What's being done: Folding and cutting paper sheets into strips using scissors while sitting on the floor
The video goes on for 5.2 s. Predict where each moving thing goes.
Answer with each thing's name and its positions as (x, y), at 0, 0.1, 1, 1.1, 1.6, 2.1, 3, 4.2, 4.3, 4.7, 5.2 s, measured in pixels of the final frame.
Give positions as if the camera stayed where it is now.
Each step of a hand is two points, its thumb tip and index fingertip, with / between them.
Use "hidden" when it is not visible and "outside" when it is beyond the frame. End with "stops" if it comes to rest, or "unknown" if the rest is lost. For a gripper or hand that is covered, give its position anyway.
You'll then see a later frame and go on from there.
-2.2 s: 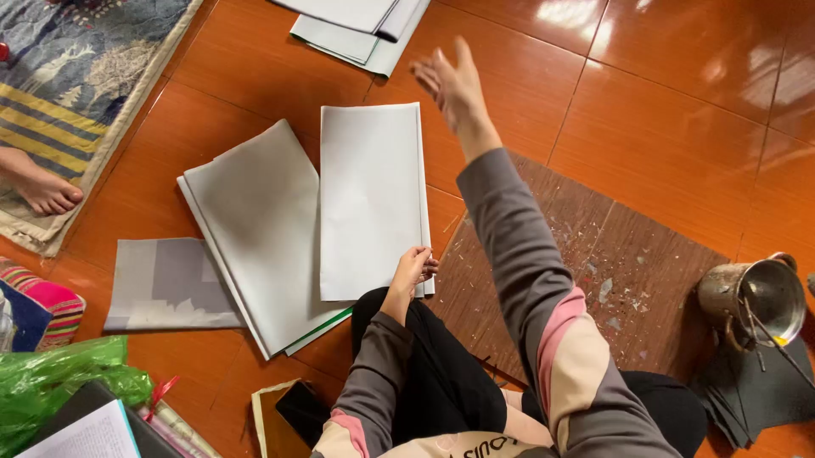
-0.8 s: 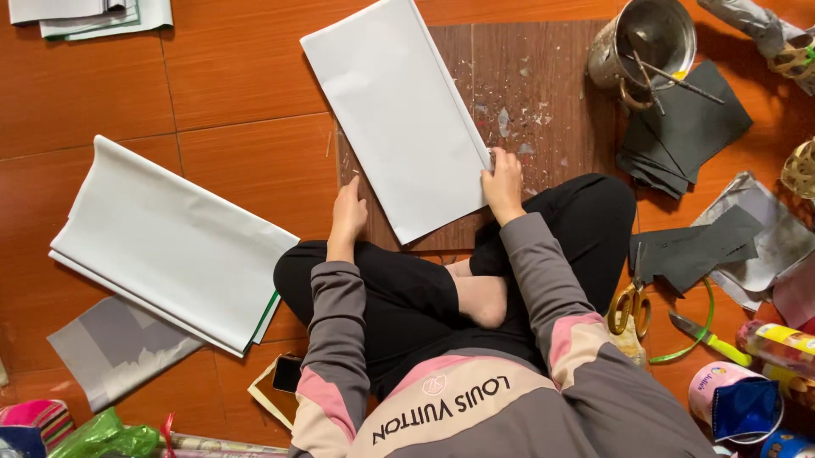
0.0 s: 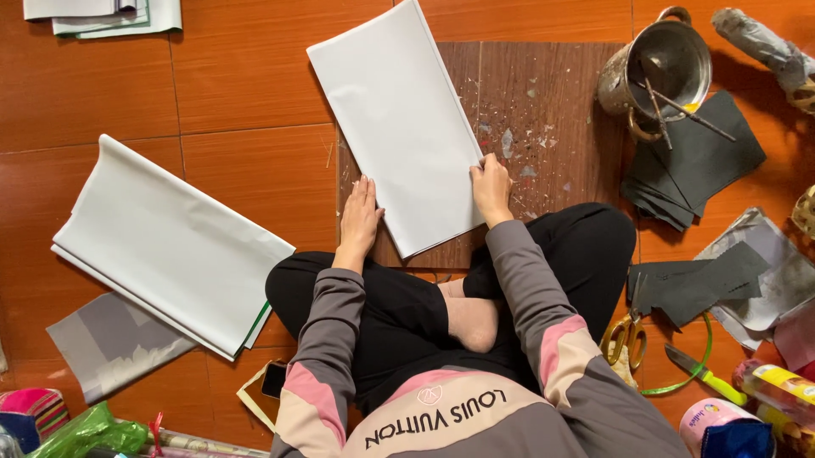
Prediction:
folded white paper sheet: (397, 127) (398, 133) (412, 150) (411, 151) (409, 148) (412, 150) (406, 126) (395, 130) stops
left hand: (383, 210)/(371, 179) (385, 210)/(373, 179) (385, 208)/(373, 176) (385, 208)/(373, 176) (385, 210)/(373, 178) (390, 211)/(377, 178) (355, 103)/(333, 83) (395, 239)/(379, 176) (396, 240)/(380, 178) (397, 245)/(383, 181) (397, 239)/(382, 175)
right hand: (472, 167)/(481, 166) (475, 168)/(484, 157) (485, 165)/(483, 151) (484, 161)/(483, 151) (487, 165)/(483, 152) (499, 171)/(486, 149) (390, 243)/(391, 209) (425, 152)/(441, 119) (411, 118)/(428, 83) (387, 49)/(403, 14) (463, 172)/(477, 144)

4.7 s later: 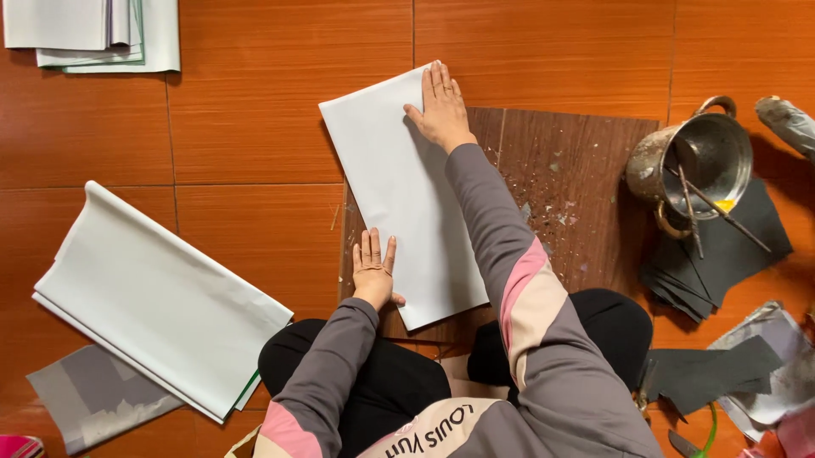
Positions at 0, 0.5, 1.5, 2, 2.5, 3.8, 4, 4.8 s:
folded white paper sheet: (405, 197) (411, 194) (442, 273) (447, 248) (466, 215) (471, 210) stops
left hand: (403, 306)/(393, 237) (403, 300)/(392, 233) (393, 307)/(393, 280) (322, 307)/(313, 295) (366, 261)/(358, 254) (442, 282)/(441, 253) (441, 282)/(442, 251) (364, 273)/(339, 267)
right hand: (406, 104)/(427, 68) (479, 238)/(496, 211) (495, 300)/(506, 263) (547, 227)/(559, 225) (453, 262)/(465, 234) (441, 265)/(457, 237) (488, 246)/(516, 227) (535, 222)/(578, 216)

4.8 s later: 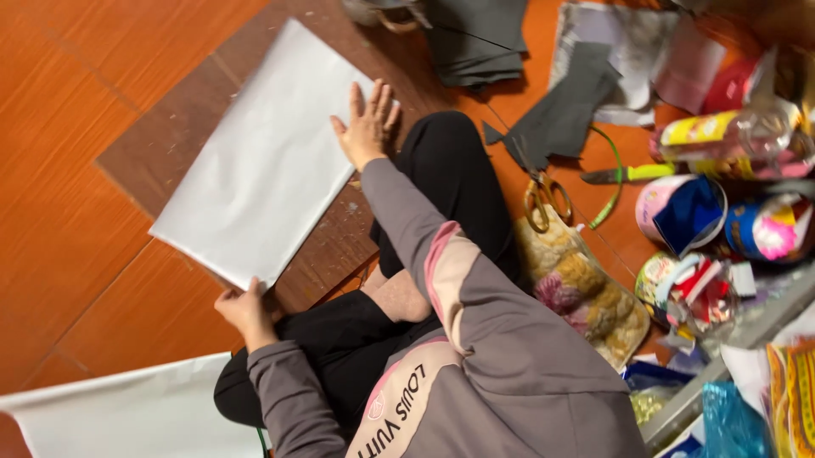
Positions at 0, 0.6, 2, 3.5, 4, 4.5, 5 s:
folded white paper sheet: (270, 155) (274, 157) (280, 167) (288, 176) (293, 175) (289, 178) (295, 177)
black-handled pinking shears: hidden hidden (483, 108) (311, 289) (303, 287) (293, 286) (288, 270)
left hand: (253, 277)/(232, 290) (260, 268)/(229, 267) (273, 269)/(245, 269) (288, 267)/(266, 265) (282, 265)/(258, 257) (260, 256)/(217, 250) (269, 254)/(224, 246)
right hand: (333, 119)/(356, 83) (334, 120)/(353, 85) (493, 126)/(491, 93) (300, 302)/(315, 302) (295, 299)/(307, 298) (286, 306)/(296, 299) (279, 289)/(298, 286)

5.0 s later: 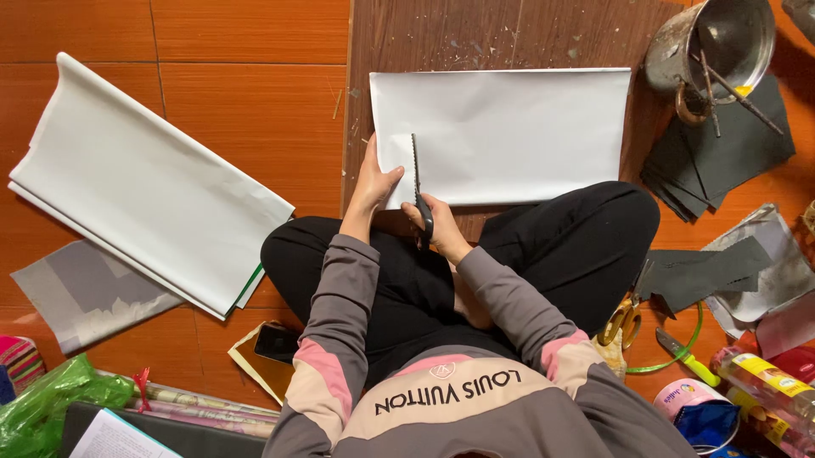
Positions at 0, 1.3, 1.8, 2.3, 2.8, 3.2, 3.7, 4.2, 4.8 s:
folded white paper sheet: (499, 137) (521, 137) (520, 135) (511, 144) (511, 144) (509, 138) (527, 164) (512, 165) (509, 169)
black-handled pinking shears: (419, 197) (416, 145) (411, 130) (439, 161) (483, 193) (479, 187) (475, 191) (473, 216) (449, 276)
white paper strip: hidden (394, 140) (394, 143) (324, 134) (250, 155) stops
left hand: (408, 169)/(379, 129) (409, 170)/(391, 131) (407, 171)/(387, 131) (333, 163)/(300, 130) (263, 162)/(232, 136) (421, 188)/(412, 181) (451, 212)/(429, 191) (438, 210)/(417, 188) (423, 217)/(405, 198)
right hand: (400, 204)/(411, 215) (392, 151)/(414, 116) (385, 138)/(408, 104) (422, 178)/(436, 138) (463, 207)/(481, 202) (462, 207)/(480, 206) (460, 214)/(484, 196) (456, 237)/(468, 217) (448, 281)/(441, 261)

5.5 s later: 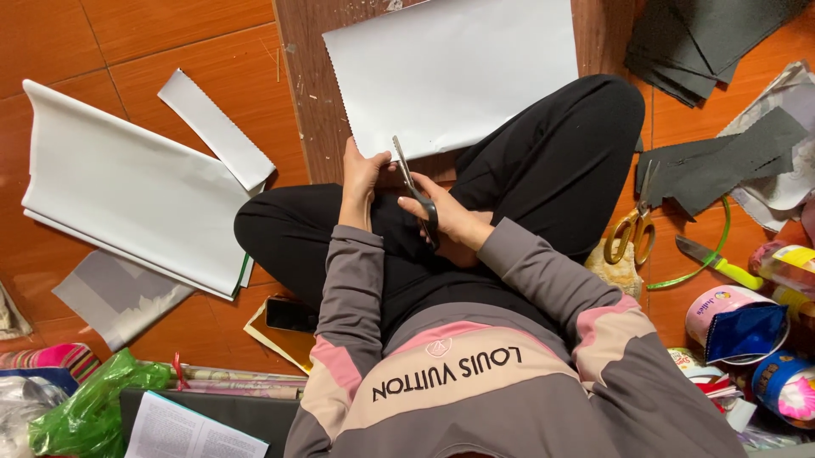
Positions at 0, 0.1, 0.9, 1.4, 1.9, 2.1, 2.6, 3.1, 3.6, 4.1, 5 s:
folded white paper sheet: (456, 74) (455, 74) (449, 69) (448, 71) (451, 73) (446, 70) (443, 66) (461, 60) (465, 54) (472, 53) (472, 53)
black-handled pinking shears: (415, 191) (414, 193) (398, 149) (394, 147) (380, 131) (373, 99) (373, 100) (370, 77) (371, 77) (362, 86) (372, 89)
white paper strip: hidden hidden hidden hidden hidden hidden hidden (353, 98) (351, 97) (220, 126) (220, 134)
left hand: (388, 152)/(370, 138) (389, 151)/(368, 135) (388, 139)/(347, 103) (386, 136)/(348, 104) (382, 137)/(352, 111) (382, 135)/(356, 108) (369, 134)/(335, 102) (372, 133)/(339, 101) (366, 130)/(334, 99) (238, 147)/(209, 134) (327, 113)/(328, 115)
right hand: (398, 200)/(407, 175) (396, 204)/(405, 177) (382, 158)/(395, 137) (375, 165)/(382, 132) (356, 145)/(370, 106) (348, 116)/(364, 82) (353, 114)/(365, 77) (351, 95)/(366, 56) (355, 92)/(365, 54) (352, 97)/(361, 66) (362, 99)/(370, 67)

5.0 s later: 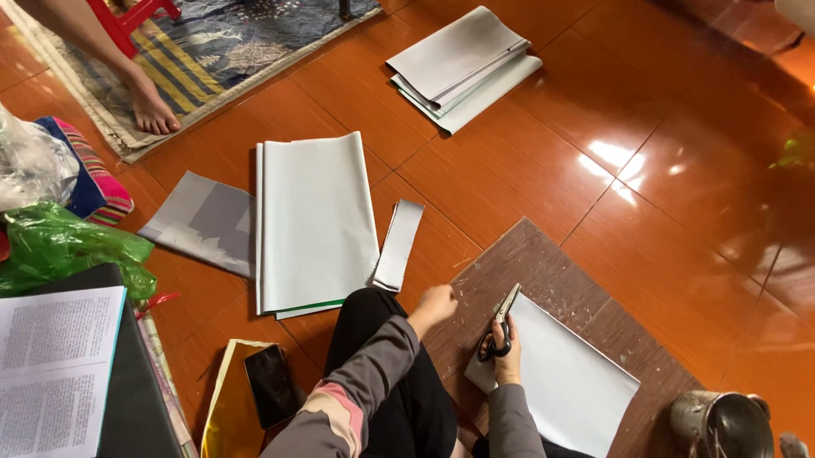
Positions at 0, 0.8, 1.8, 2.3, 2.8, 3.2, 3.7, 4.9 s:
folded white paper sheet: (560, 375) (554, 369) (548, 339) (547, 350) (536, 352) (536, 353) (534, 357) (541, 361)
black-handled pinking shears: (500, 323) (501, 327) (496, 384) (501, 377) (488, 380) (493, 365) (500, 346) (510, 322)
left hand: (456, 300)/(452, 300) (471, 360)/(487, 323) (480, 342)/(477, 302) (476, 347)/(473, 310) (483, 340)/(479, 303) (486, 342)/(479, 302) (486, 336)/(483, 299) (487, 336)/(485, 299)
right hand: (495, 321)/(508, 313) (508, 324)/(507, 316) (483, 386)/(490, 371) (484, 375)/(496, 361) (471, 379)/(488, 365) (475, 355)/(493, 345) (487, 336)/(502, 329) (497, 318)/(519, 312)

